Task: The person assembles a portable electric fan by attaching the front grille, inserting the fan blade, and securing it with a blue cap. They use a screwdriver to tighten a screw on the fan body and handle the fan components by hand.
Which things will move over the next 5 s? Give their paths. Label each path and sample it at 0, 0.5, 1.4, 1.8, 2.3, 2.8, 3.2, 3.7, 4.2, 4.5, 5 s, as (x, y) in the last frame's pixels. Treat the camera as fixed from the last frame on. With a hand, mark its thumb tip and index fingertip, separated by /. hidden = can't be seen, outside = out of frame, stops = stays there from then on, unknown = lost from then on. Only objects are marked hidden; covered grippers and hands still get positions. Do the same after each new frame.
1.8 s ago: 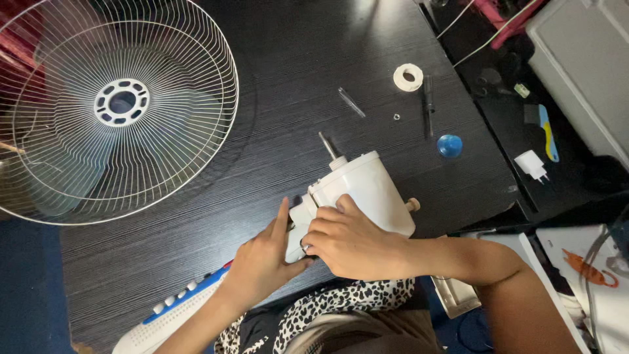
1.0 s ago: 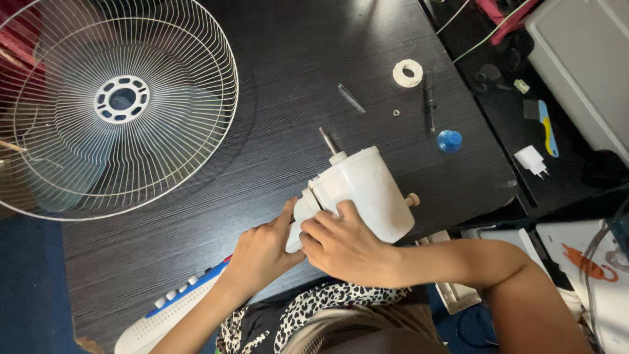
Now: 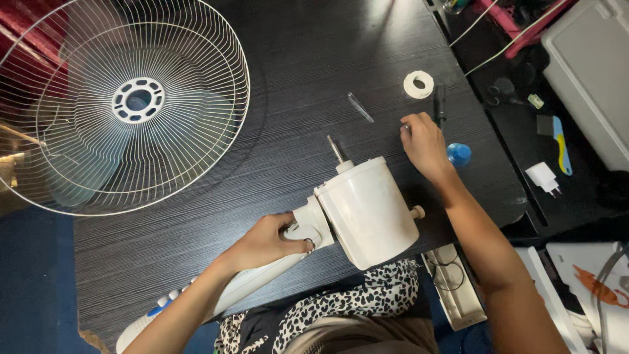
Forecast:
white fan body with motor and blue control panel: (313, 221) (312, 223) (310, 214) (319, 217) (293, 202) (292, 200) (297, 203) stops
small metal nut: (406, 128) (375, 129) (328, 110) (375, 193) (327, 210) (287, 225) hidden hidden hidden hidden hidden
left hand: (308, 247)/(306, 232) (309, 247)/(307, 231) (301, 246)/(301, 222) (311, 253)/(307, 210) (298, 236)/(265, 188) (282, 234)/(281, 221) (264, 210)/(266, 205) (265, 207)/(264, 208) (264, 211)/(267, 209) (265, 217)/(269, 211) (278, 220)/(273, 210)
right hand: (402, 129)/(404, 123) (381, 126)/(371, 121) (331, 106)/(316, 104) (381, 186)/(369, 188) (318, 197)/(316, 199) (298, 223)/(301, 221) (347, 231)/(345, 229) (381, 219)/(381, 216) (402, 214)/(400, 212) (417, 207)/(414, 205) (423, 207)/(420, 204)

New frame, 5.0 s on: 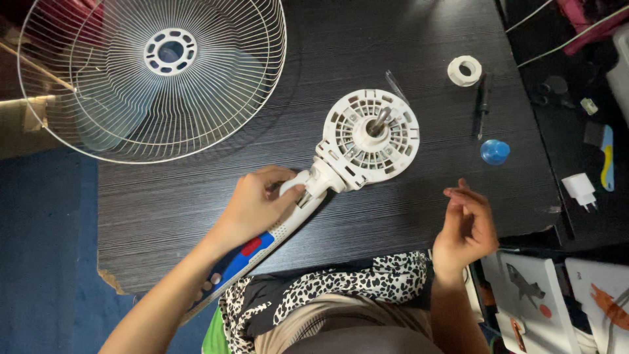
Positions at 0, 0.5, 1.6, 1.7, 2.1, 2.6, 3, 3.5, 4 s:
white fan body with motor and blue control panel: (323, 176) (322, 170) (320, 159) (317, 156) (311, 153) (325, 164) stops
black screwdriver: (485, 105) (484, 98) (365, 220) (361, 218) (352, 222) (347, 224) (346, 223) (344, 224) (342, 218)
left hand: (302, 190)/(297, 179) (311, 210)/(294, 170) (309, 204)/(298, 164) (307, 202)/(293, 161) (303, 199)/(295, 165) (313, 209)/(303, 169) (315, 210)/(299, 170) stops
right hand: (456, 199)/(454, 196) (475, 90)/(497, 77) (364, 227)/(397, 228) (362, 228)/(393, 228) (350, 232)/(381, 235) (357, 229)/(344, 225) (343, 232)/(351, 218) (344, 233)/(348, 219) (350, 229)/(336, 224)

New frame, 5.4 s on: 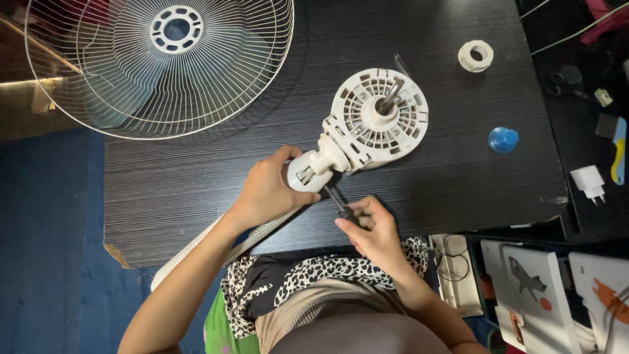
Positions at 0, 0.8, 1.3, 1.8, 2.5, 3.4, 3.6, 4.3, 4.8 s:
black screwdriver: (344, 208) (344, 217) (348, 220) (351, 215) (347, 208) (345, 208) (342, 200) (347, 210) (343, 194)
right hand: (342, 222)/(346, 215) (348, 215)/(334, 215) (352, 209)/(336, 218) (358, 205)/(338, 217) (342, 217)/(335, 207) (346, 208)/(333, 212) (340, 212)/(346, 197) (348, 202)/(329, 208) (340, 205)/(340, 182)

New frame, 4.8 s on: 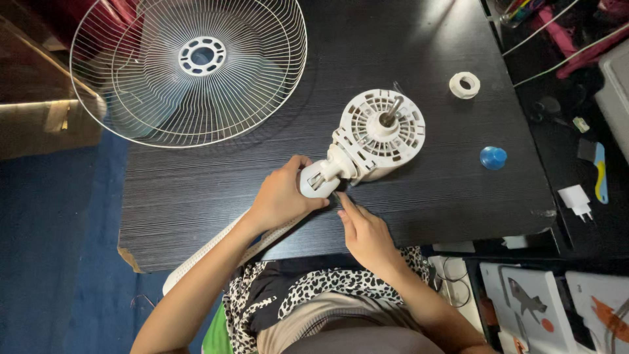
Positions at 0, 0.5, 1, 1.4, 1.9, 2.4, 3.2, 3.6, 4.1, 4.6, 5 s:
white fan body with motor and blue control panel: (338, 163) (340, 160) (286, 180) (268, 188) stops
black screwdriver: (343, 205) (347, 208) (449, 162) (446, 123) (437, 111) stops
white wire fan grille: (201, 56) (201, 56) (201, 56) (201, 56) (195, 59) outside (323, 171) (320, 170) (325, 169) stops
left hand: (326, 204)/(311, 168) (321, 210)/(310, 148) (247, 222)/(281, 168) (203, 150)/(182, 116) (122, 126)/(128, 126) (61, 112)/(89, 96) (147, 168)/(154, 143) (154, 173)/(160, 148) (151, 166)/(163, 147) (154, 140)/(176, 129) (154, 133)/(176, 123)
right hand: (341, 214)/(340, 193) (348, 217)/(341, 198) (444, 171)/(456, 145) (446, 129)/(452, 120) (429, 121)/(447, 99) (564, 55)/(540, 11) (505, 162)/(484, 111) (505, 144)/(478, 115) (530, 142)/(495, 110) (507, 179)/(488, 143) (510, 168)/(488, 134)

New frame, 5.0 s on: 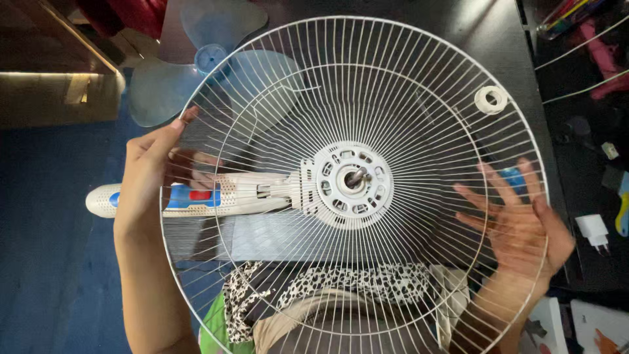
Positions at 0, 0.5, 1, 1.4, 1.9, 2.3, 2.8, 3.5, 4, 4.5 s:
white plastic locking ring: (490, 99) (490, 99) (490, 99) (490, 99) (490, 99) (490, 99) (523, 63) (359, 174) (365, 177) (360, 176)
left hand: (177, 122)/(199, 113) (168, 128)/(191, 119) (173, 116)/(188, 104) (172, 112)/(184, 106) (181, 130)/(179, 105) (178, 122)/(160, 87) (331, 224)/(347, 143) stops
right hand: (541, 198)/(521, 158) (528, 186)/(512, 149) (519, 202)/(516, 159) (516, 211)/(517, 169) (520, 199)/(512, 160) (558, 119)/(556, 110) (506, 78)/(532, 48) (362, 211)/(357, 152) (361, 214)/(379, 161) (364, 213)/(351, 158)

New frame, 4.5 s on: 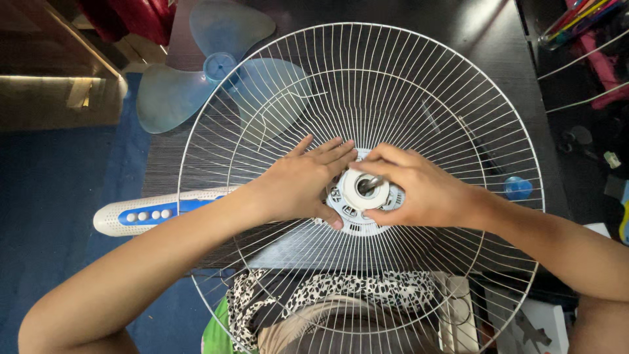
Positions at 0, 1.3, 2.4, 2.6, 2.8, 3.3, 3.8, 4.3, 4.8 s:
right hand: (368, 223)/(356, 168) (376, 218)/(363, 170) (370, 220)/(360, 167) (367, 221)/(367, 166) (361, 221)/(365, 169) (378, 216)/(357, 169) (370, 221)/(376, 186) (395, 177)/(388, 148) (399, 171)/(389, 148)

